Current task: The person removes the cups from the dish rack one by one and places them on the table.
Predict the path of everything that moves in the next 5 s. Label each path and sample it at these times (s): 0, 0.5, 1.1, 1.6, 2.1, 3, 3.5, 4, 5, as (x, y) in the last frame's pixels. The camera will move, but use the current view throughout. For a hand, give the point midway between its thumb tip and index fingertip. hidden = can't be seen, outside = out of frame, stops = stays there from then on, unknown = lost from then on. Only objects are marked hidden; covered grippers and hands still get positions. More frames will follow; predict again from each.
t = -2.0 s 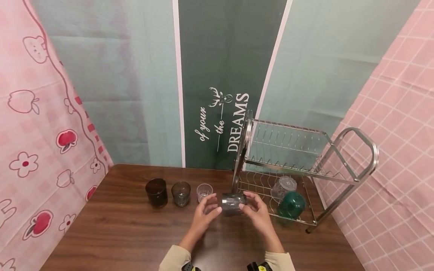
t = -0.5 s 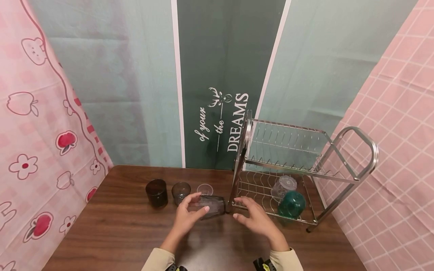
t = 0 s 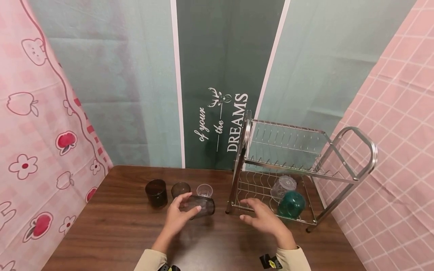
smoky gray glass cup: (200, 205) (192, 210) (180, 212) (168, 212) (160, 214) (154, 212) (152, 212) stops
teal green cup: (292, 205) (292, 205) (292, 205) (292, 205) (292, 205) (290, 206) (288, 206) (287, 204) (279, 198)
left hand: (199, 203) (195, 206) (184, 207) (173, 206) (166, 207) (160, 207) (161, 208) (158, 205) (170, 207)
right hand: (245, 211) (260, 207) (273, 204) (282, 202) (290, 201) (294, 199) (293, 200) (292, 198) (283, 191)

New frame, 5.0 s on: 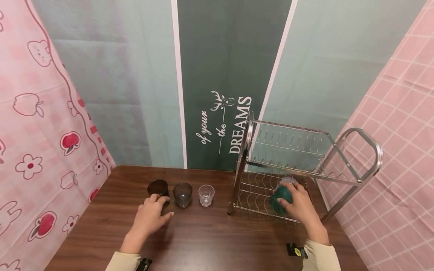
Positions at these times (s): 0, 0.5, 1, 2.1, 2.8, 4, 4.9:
teal green cup: (282, 199) (274, 202) (270, 202) (253, 207) (239, 208) (225, 210) (206, 208)
left hand: (173, 208) (185, 208) (197, 210) (212, 209) (219, 209) (216, 209) (204, 205)
right hand: (286, 193) (278, 196) (276, 198) (269, 201) (255, 202) (244, 203) (254, 212)

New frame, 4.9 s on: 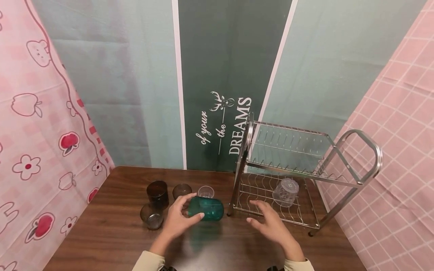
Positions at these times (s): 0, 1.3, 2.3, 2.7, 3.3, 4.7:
teal green cup: (206, 209) (184, 208) (180, 211) stops
left hand: (203, 207) (188, 205) stops
right hand: (253, 213) (272, 206) (284, 199) (288, 192) (288, 188) (288, 185)

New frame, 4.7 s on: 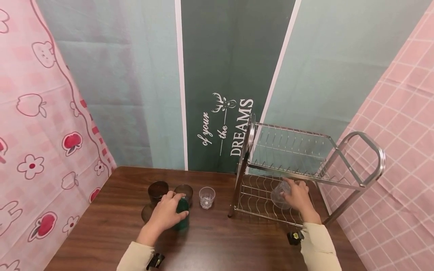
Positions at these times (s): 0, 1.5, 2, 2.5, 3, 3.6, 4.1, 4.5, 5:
large clear faceted cup: (283, 194) (267, 204) (261, 207) (254, 209) (243, 213) (239, 214) (235, 213) (227, 213) (219, 212)
left hand: (190, 206) (216, 209) (224, 211) (230, 212) (233, 212) (232, 214) (228, 213) (228, 212) (224, 213)
right hand: (289, 187) (278, 198) (278, 202) (271, 207) (261, 211) (256, 211) (258, 209) (254, 209) (244, 212)

